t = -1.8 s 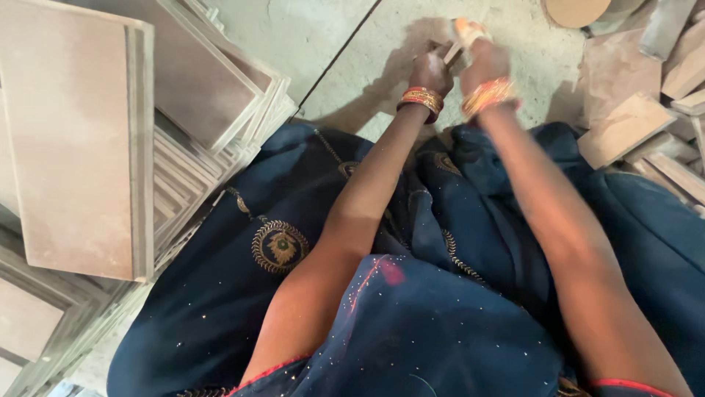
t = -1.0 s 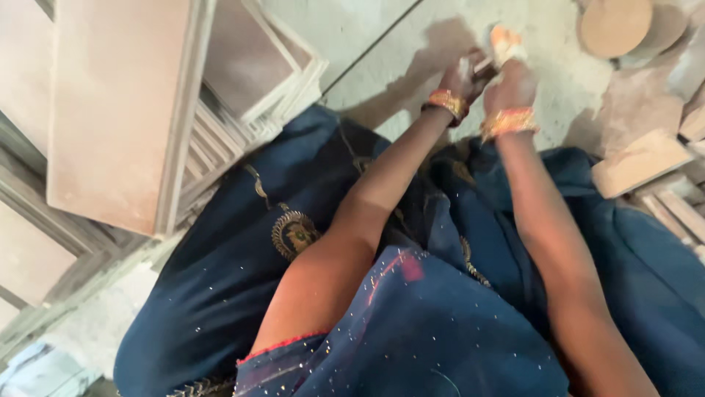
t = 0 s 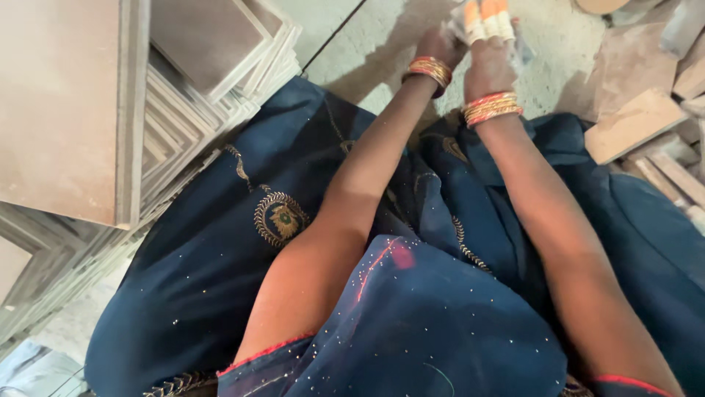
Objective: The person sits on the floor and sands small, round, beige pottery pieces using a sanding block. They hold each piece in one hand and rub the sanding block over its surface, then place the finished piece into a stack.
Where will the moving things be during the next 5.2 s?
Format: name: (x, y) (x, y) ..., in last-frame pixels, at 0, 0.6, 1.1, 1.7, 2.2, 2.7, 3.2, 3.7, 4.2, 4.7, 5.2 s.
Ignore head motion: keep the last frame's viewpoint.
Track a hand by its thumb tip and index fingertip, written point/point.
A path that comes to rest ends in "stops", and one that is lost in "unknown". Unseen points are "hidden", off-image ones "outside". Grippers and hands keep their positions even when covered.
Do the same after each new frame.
round beige pottery disc: (456, 33) (468, 28) (459, 34) (448, 40) (425, 53) (424, 56) (422, 52) (457, 28) (449, 33) (450, 34) (441, 29)
grey sanding block: (485, 28) (496, 22) (486, 27) (477, 28) (446, 41) (440, 43) (437, 44) (485, 15) (475, 18) (479, 21) (460, 15)
left hand: (488, 23)/(475, 21) (470, 27)/(465, 22) (469, 16)/(464, 13) (455, 41)/(446, 24) (429, 30)/(435, 22) (419, 26)/(430, 38) (438, 52)/(434, 40) (462, 28)/(460, 8) (441, 46)/(445, 22) (454, 43)/(442, 24) (470, 34)/(454, 17)
right hand: (480, 57)/(475, 48) (502, 40)/(505, 33) (493, 41)/(494, 34) (484, 49)/(480, 16) (453, 68)/(452, 58) (451, 70)/(447, 58) (441, 71)/(440, 59) (487, 40)/(487, 28) (483, 40)/(481, 25) (491, 46)/(485, 24) (477, 32)/(474, 14)

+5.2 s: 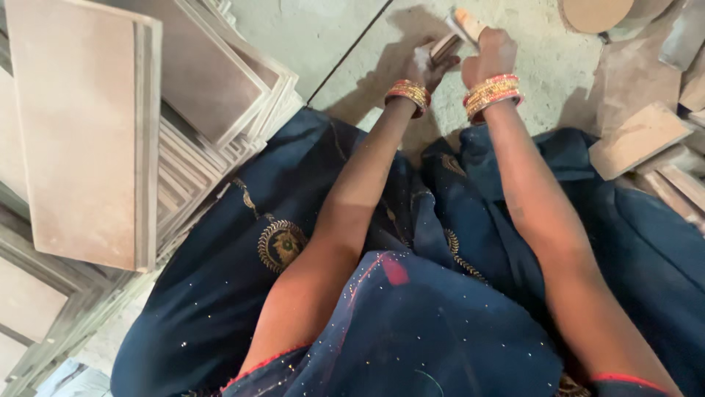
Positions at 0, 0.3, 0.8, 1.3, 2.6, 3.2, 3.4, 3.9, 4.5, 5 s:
round beige pottery disc: (444, 47) (439, 60) (440, 65) (445, 63) (466, 50) (474, 43) (475, 45) (451, 59) (454, 53) (473, 52)
grey sanding block: (463, 32) (463, 51) (459, 54) (462, 51) (492, 47) (497, 35) (500, 46) (474, 54) (478, 46) (503, 45)
left hand: (473, 50)/(456, 35) (467, 57)/(454, 31) (466, 62)/(467, 37) (464, 58)/(462, 35) (456, 36)/(456, 25) (470, 43)/(475, 42) (470, 33)/(470, 36) (463, 48)/(470, 32) (487, 38)/(485, 18) (480, 30)/(492, 19)
right hand: (480, 47)/(476, 30) (471, 74)/(462, 51) (471, 82)/(465, 69) (475, 81)/(469, 68) (495, 67)/(493, 58) (500, 68)/(496, 56) (489, 65)/(484, 57) (484, 83)/(477, 69) (488, 73)/(486, 62) (503, 72)/(504, 61)

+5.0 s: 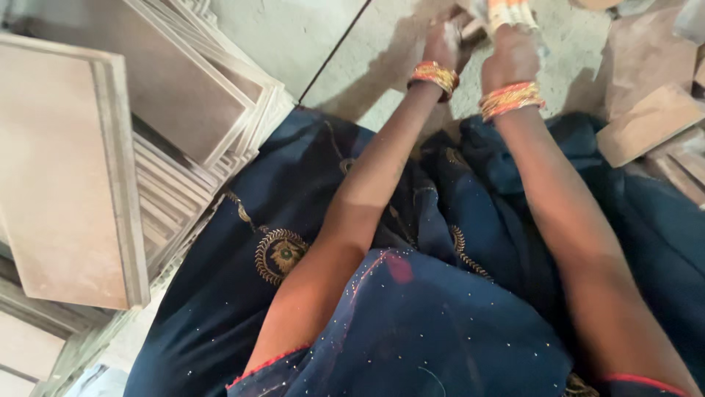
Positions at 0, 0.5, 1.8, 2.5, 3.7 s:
round beige pottery disc: (470, 30) (473, 17) (427, 24) (419, 49) (429, 28)
grey sanding block: (502, 19) outside (460, 15) (438, 34) (459, 41)
left hand: (478, 5)/outside (487, 16)/outside (394, 24)/(397, 39) (407, 42)/(400, 58) (434, 54)/(427, 15)
right hand: (503, 49)/(504, 36) (499, 35)/(498, 25) (471, 30)/(467, 8) (452, 57)/(447, 42) (451, 72)/(450, 41)

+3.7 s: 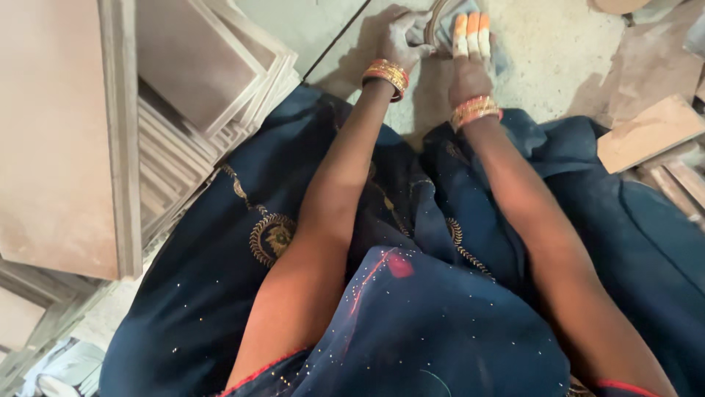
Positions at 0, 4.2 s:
round beige pottery disc: (438, 19) (458, 28)
grey sanding block: (467, 35) (488, 51)
left hand: (441, 47)/(438, 4) (444, 78)/(443, 2)
right hand: (456, 67)/(458, 34) (493, 34)/(509, 26)

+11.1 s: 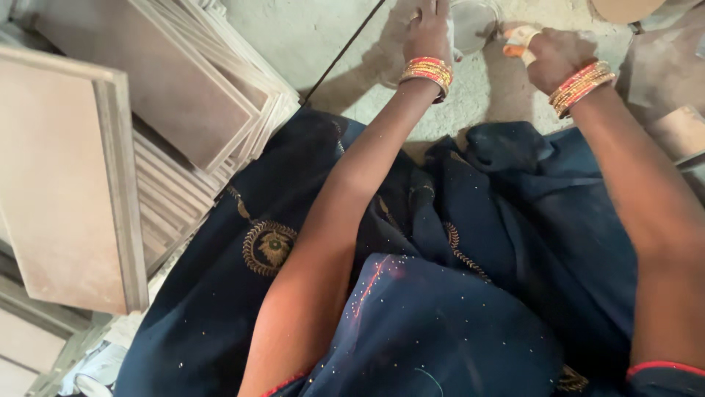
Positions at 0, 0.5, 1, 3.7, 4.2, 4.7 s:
round beige pottery disc: (469, 24) (473, 25) (471, 26) (475, 38) (473, 49) (471, 38)
grey sanding block: (522, 36) hidden hidden (507, 64) hidden hidden
left hand: (457, 53)/outside (455, 54)/outside (456, 48)/outside (462, 46)/(454, 30) (460, 66)/(458, 23) (455, 45)/(449, 24)

